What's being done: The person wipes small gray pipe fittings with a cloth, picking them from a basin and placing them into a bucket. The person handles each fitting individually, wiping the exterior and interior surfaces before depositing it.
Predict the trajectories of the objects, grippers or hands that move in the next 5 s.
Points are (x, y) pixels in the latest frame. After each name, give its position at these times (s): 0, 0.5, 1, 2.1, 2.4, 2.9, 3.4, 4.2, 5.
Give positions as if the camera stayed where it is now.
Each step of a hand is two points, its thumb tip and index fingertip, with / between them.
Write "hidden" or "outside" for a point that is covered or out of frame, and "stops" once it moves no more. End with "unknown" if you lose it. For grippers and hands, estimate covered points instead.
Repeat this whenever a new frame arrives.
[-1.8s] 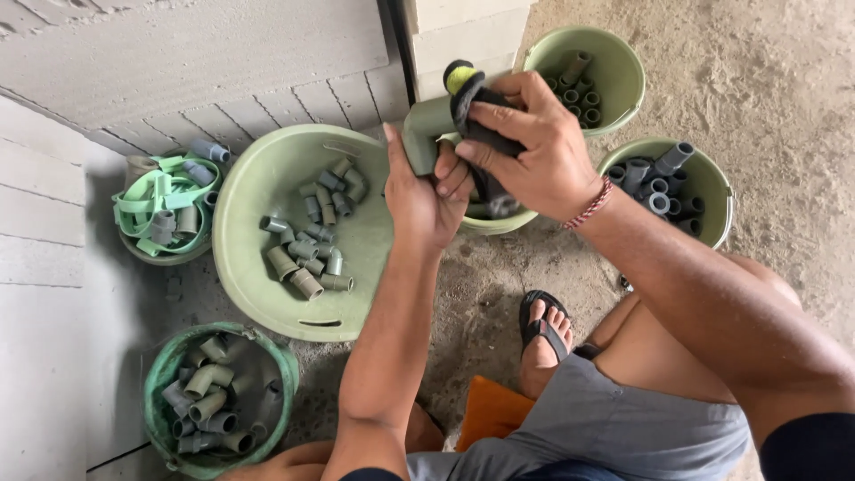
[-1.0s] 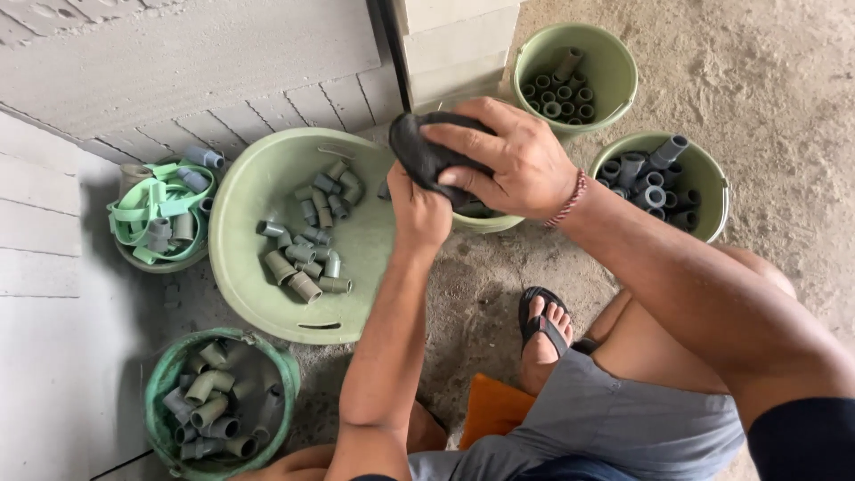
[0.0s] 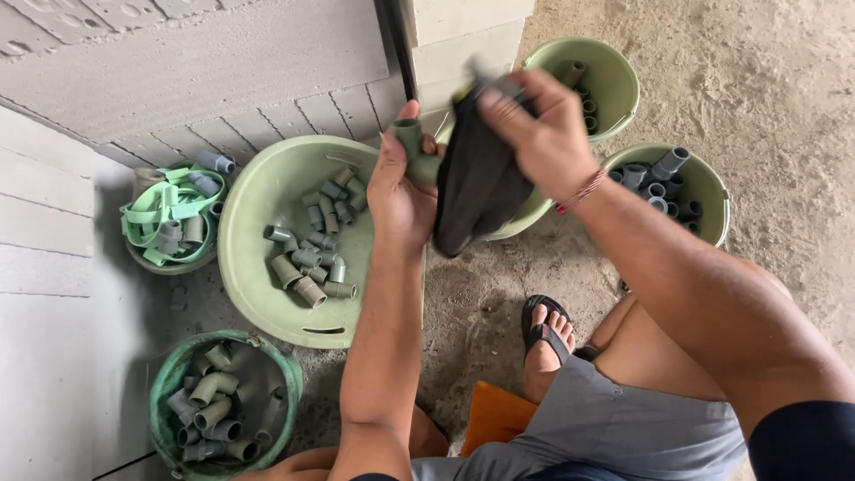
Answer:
dark gray and lime cloth: (478, 171) (483, 218) (457, 173) (551, 128) (521, 123) (519, 129) (520, 142) (516, 172) (499, 204)
gray pipe elbow fitting: (415, 152) (436, 146) hidden hidden hidden hidden hidden hidden hidden
gray pipe elbow fitting: (354, 186) (354, 186) (354, 186) (354, 186) (354, 186) (360, 214) (360, 175) (483, 148) (450, 132)
left hand: (389, 135)/(412, 108) (431, 158)/(440, 125) (401, 145)/(421, 129) (381, 206)/(369, 193) (371, 211)/(369, 201) (383, 237)/(373, 229) (347, 186)/(344, 174) (491, 166)/(484, 126) (434, 148)/(430, 108)
right hand: (478, 94)/(483, 89) (453, 150)/(463, 146) (452, 166)/(452, 140) (538, 119)/(545, 93) (515, 124)/(514, 104) (517, 125)/(509, 107) (520, 111)/(516, 108) (504, 106)/(500, 120) (473, 157)/(468, 140)

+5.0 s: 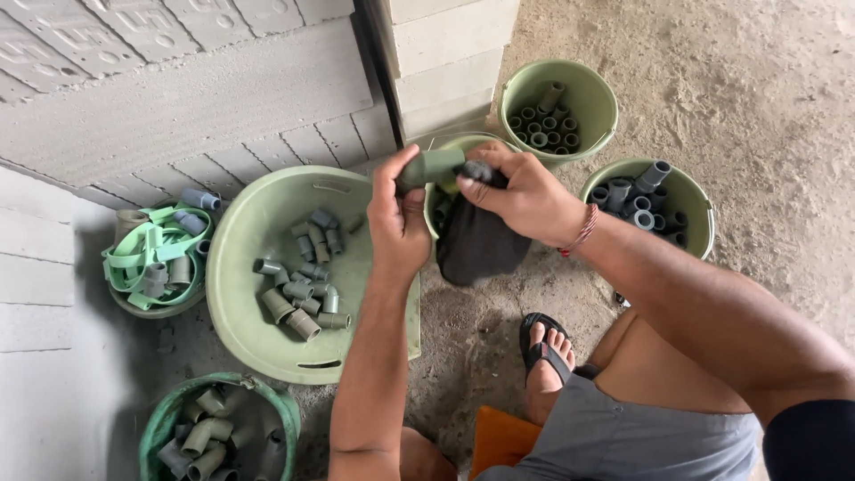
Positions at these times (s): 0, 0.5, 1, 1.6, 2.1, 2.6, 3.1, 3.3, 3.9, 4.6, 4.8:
dark gray and lime cloth: (481, 234) (485, 195) (464, 222) (493, 215) (456, 210) (474, 256) (459, 182) (457, 194) (531, 154) (512, 174) (490, 173)
gray pipe elbow fitting: (427, 167) (402, 158) (414, 182) (415, 197) (412, 202) (416, 205) (430, 183) (444, 183) (476, 185) hidden hidden
gray pipe elbow fitting: (329, 297) (329, 297) (329, 297) (329, 297) (329, 297) (329, 297) (329, 297) (329, 297) (329, 297) (332, 265) (333, 254)
left hand: (413, 184)/(407, 146) (405, 175)/(393, 154) (422, 180)/(423, 160) (379, 186)/(412, 187) (381, 164)/(415, 190) (424, 210)/(414, 200) (410, 169)/(433, 175) (418, 167)/(436, 184) (467, 189)/(430, 181) (339, 288)/(326, 304) (344, 300)/(325, 302)
right hand: (453, 190)/(446, 173) (502, 112)/(494, 129) (449, 198)/(429, 140) (470, 126)/(468, 131) (429, 229)/(430, 201) (435, 212)/(446, 209) (455, 181)/(448, 148) (434, 202)/(445, 169) (491, 109)/(524, 116) (497, 149)/(498, 117) (478, 134)/(480, 126)

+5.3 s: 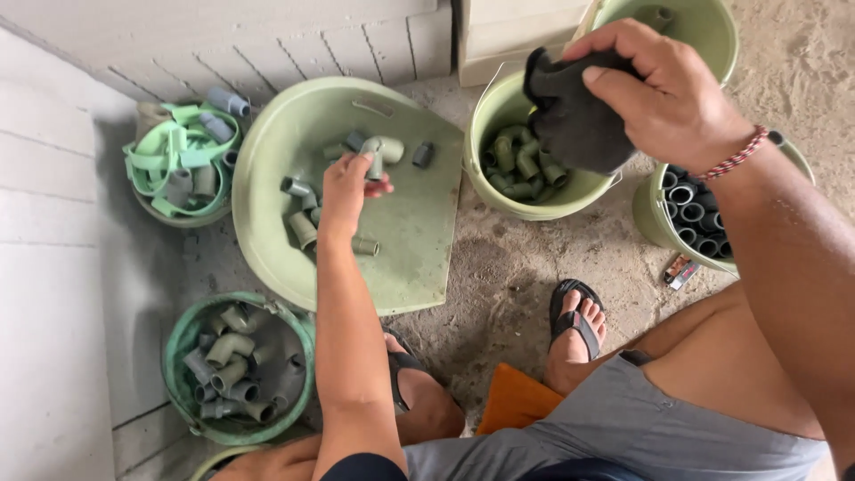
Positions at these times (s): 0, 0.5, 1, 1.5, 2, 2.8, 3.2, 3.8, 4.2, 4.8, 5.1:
dark gray and lime cloth: (577, 114) (542, 159) (579, 202) (556, 170) (527, 147) (613, 66) (541, 150) (557, 181) (587, 148) (542, 206) (549, 206)
gray pipe elbow fitting: (379, 152) (452, 160) (581, 174) hidden hidden (515, 119) (513, 150) (553, 153) (513, 89) (522, 151) (566, 155)
left hand: (367, 159)/(379, 169) (497, 154)/(518, 171) (534, 192)/(538, 167) (483, 127)/(515, 137) (558, 185)/(554, 139) (435, 116)/(475, 147) (451, 129)/(486, 162) (527, 173)/(499, 143) (442, 106)/(484, 76) (512, 165)/(491, 122) (528, 151)/(513, 145)
right hand: (596, 74)/(570, 61) (520, 172)/(522, 102) (565, 98)/(576, 125) (552, 212)/(561, 88) (560, 93)/(553, 88) (666, 49)/(669, 10) (515, 152)/(519, 104) (542, 101)/(543, 129) (558, 129)/(563, 117) (503, 196)/(511, 155) (512, 160)/(526, 145)

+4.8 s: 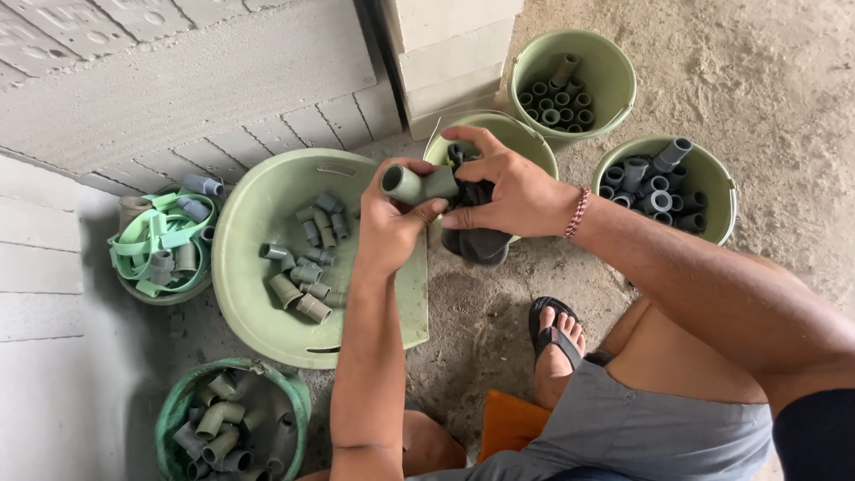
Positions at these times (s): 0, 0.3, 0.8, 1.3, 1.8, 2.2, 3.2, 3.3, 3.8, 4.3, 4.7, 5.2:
dark gray and lime cloth: (476, 230) (483, 229) (445, 162) (495, 243) (445, 174) (497, 217) (541, 95) (541, 102) (540, 111) (530, 119) (511, 121) (506, 125)
gray pipe elbow fitting: (417, 186) (433, 186) (427, 186) (446, 192) (443, 183) (440, 176) hidden hidden hidden hidden hidden hidden
left hand: (445, 200)/(423, 168) (454, 186)/(438, 183) (402, 150)/(439, 154) (461, 191)/(450, 182) (412, 161)/(435, 160) (457, 173)/(452, 189) (331, 262)/(309, 254) (326, 271)/(299, 262) (304, 263)/(296, 259) (328, 276)/(322, 268) (338, 277)/(332, 272) (319, 231)/(306, 202)
right hand: (440, 227)/(443, 191) (443, 195)/(455, 182) (443, 199)/(426, 153) (455, 165)/(462, 197) (447, 223)/(426, 171) (445, 156)/(470, 180) (540, 107)/(529, 67) (535, 110)/(522, 70) (527, 115)/(524, 83) (524, 127)/(508, 91) (505, 135)/(487, 94) (506, 150)/(493, 90)

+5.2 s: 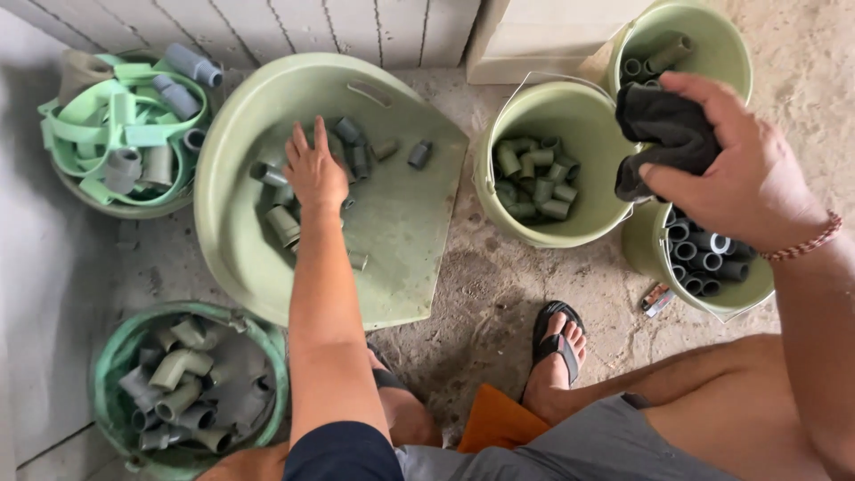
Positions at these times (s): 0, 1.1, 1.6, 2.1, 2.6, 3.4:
dark gray and lime cloth: (664, 136) (657, 122) (687, 211) (663, 289) (652, 254) (634, 231)
olive-gray pipe elbow fitting: hidden (358, 81) hidden hidden hidden (607, 190)
left hand: (329, 165)/(319, 124) (356, 92)/(331, 70) (633, 180)/(620, 171) (655, 181)/(631, 176) (628, 221)/(615, 165) (602, 221)/(574, 178)
right hand: (650, 169)/(666, 81) (757, 62)/(777, 114) (728, 235)/(775, 134) (672, 214)/(669, 186) (699, 189)/(683, 190) (630, 224)/(619, 232)

